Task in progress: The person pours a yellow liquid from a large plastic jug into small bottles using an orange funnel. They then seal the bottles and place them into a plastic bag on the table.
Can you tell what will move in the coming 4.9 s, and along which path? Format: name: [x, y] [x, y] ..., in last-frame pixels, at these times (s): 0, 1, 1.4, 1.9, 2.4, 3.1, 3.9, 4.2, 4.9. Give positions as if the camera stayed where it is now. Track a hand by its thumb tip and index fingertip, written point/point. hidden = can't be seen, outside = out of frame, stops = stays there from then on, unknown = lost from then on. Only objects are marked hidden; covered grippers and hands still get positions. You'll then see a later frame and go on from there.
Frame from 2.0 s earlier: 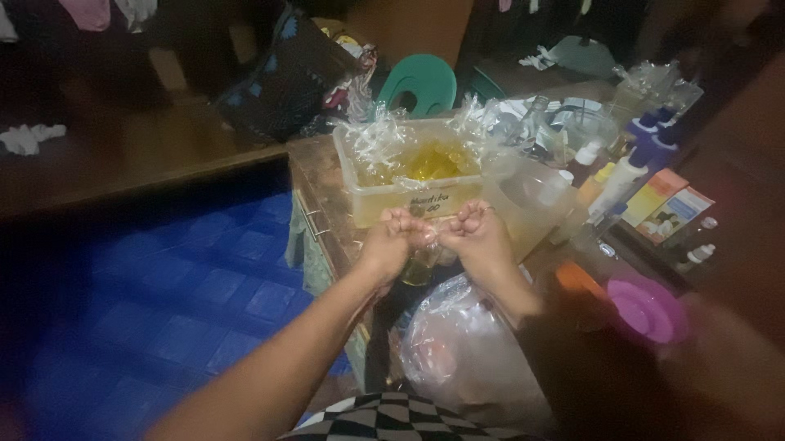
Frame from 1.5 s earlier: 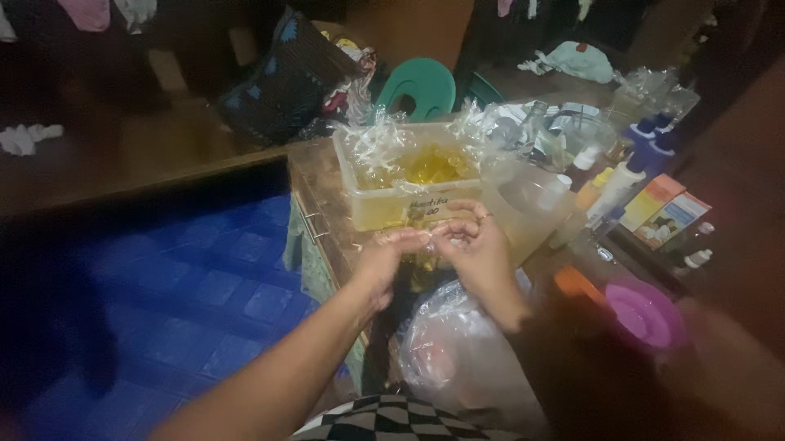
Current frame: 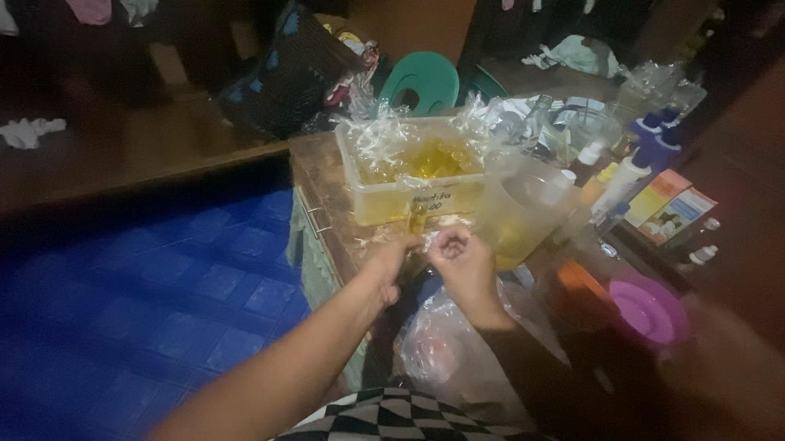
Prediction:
small plastic pouch of yellow oil: [421, 250] [434, 248] [438, 244] [438, 241] [432, 237] [434, 206] [424, 156] [416, 166] [416, 167]
left hand: [418, 240]/[418, 248] [428, 237]/[422, 234] [435, 236]/[430, 236] [427, 241]/[429, 256] [443, 257]/[439, 241] [427, 251]/[402, 220] [412, 262]/[404, 249] [410, 261]/[405, 252] [422, 275]/[420, 269]
right hand: [433, 248]/[437, 245] [436, 230]/[438, 226] [444, 217]/[444, 213] [449, 213]/[452, 206] [459, 194]/[459, 190] [456, 176]/[459, 172] [429, 138]/[427, 135] [420, 152]/[419, 136] [406, 155]/[414, 130]

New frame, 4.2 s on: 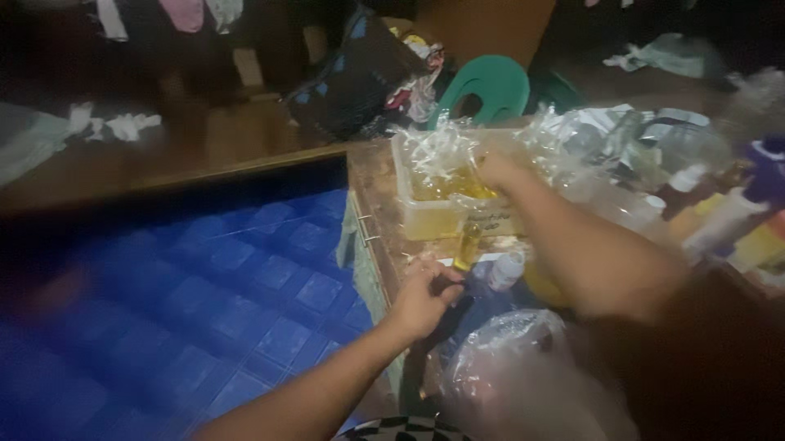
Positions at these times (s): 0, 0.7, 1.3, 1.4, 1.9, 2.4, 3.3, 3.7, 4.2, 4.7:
small plastic pouch of yellow oil: [472, 180] [472, 180] [471, 178] [471, 180] [487, 168] [464, 180] [448, 185] [463, 183] [455, 185] [453, 186]
left hand: [458, 290]/[454, 279] [471, 307]/[469, 299] [468, 301]/[468, 293] [467, 301]/[467, 295] [463, 298]/[463, 291] [468, 292]/[468, 285] [459, 288]/[458, 281] stops
right hand: [478, 165]/[478, 148] [462, 167]/[473, 140] [466, 154]/[463, 149] [458, 156]/[459, 155] [483, 157]/[484, 153] [454, 172]/[451, 147] [433, 189]/[444, 155] [457, 169]/[455, 175] [445, 166]/[456, 175] [443, 167]/[454, 167]

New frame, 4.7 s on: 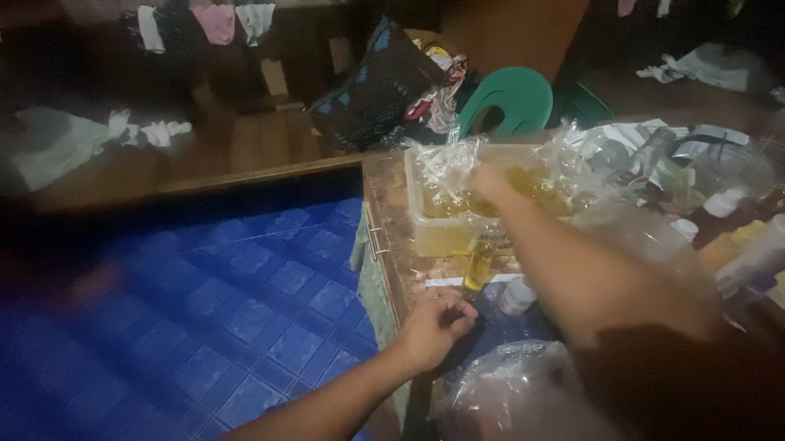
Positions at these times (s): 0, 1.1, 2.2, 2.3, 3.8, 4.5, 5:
left hand: [470, 323]/[469, 316] [441, 278]/[422, 243] [457, 210]/[446, 203] [452, 205]/[437, 193] [534, 391]/[540, 381] [514, 402]/[502, 390] [532, 400]/[514, 364]
right hand: [466, 182]/[477, 182] [464, 202]/[459, 200] [481, 209]/[476, 205] [483, 203]/[478, 195] [560, 432]/[547, 408] [547, 400]/[544, 399] [733, 274]/[755, 258]

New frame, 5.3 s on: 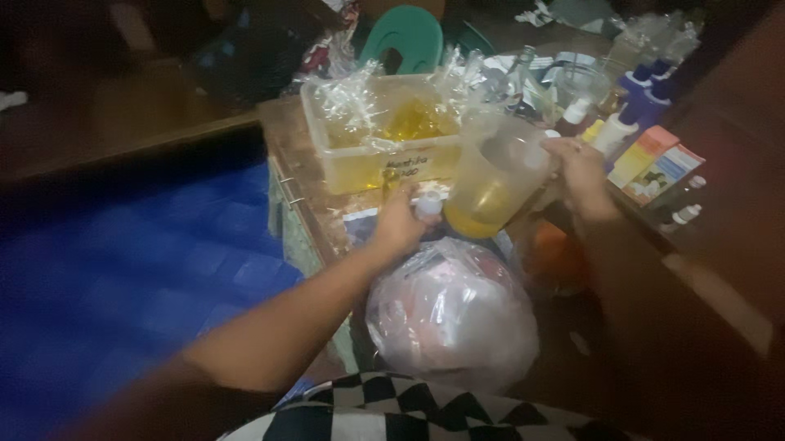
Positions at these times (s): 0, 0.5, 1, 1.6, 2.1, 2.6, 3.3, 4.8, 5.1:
translucent plastic pitcher: [497, 179] [494, 169] [493, 162] [494, 162] [499, 156] [498, 151] stops
right hand: [549, 145]/[546, 150] [531, 114]/[529, 112] [506, 104]/[510, 99] [499, 106]/[506, 99] [493, 103]/[497, 93] [488, 99]/[497, 89] [490, 95]/[495, 89] [485, 91]/[495, 82] [488, 92]/[496, 81]

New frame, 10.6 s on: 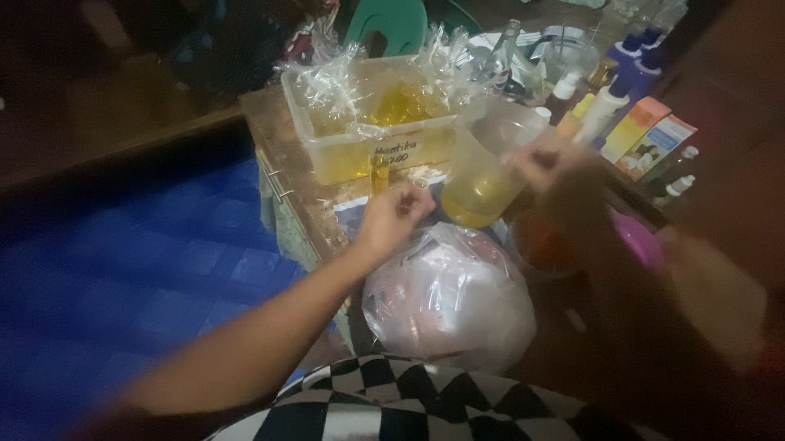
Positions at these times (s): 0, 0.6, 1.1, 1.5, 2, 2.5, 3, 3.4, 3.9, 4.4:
small empty clear plastic bag: hidden [427, 250] [440, 251] [443, 238] [448, 239] [453, 233] [455, 233] [459, 230] [461, 228] [470, 231]
left hand: [430, 206]/[426, 199] [426, 276]/[424, 254] [419, 254]/[416, 253] [429, 249]/[431, 227] [439, 252]/[439, 244] [421, 231]/[426, 235] [438, 228]/[439, 221] [421, 227]/[424, 224] [448, 236]/[444, 230] [447, 242]/[448, 245]
right hand: [515, 163]/[520, 165] [444, 265]/[445, 257] [467, 255]/[463, 250] [469, 250]/[465, 247] [466, 234]/[466, 229] [490, 231]/[488, 211] [482, 218]/[478, 219] [503, 209]/[500, 210] [481, 213]/[477, 216] [508, 197]/[499, 203]

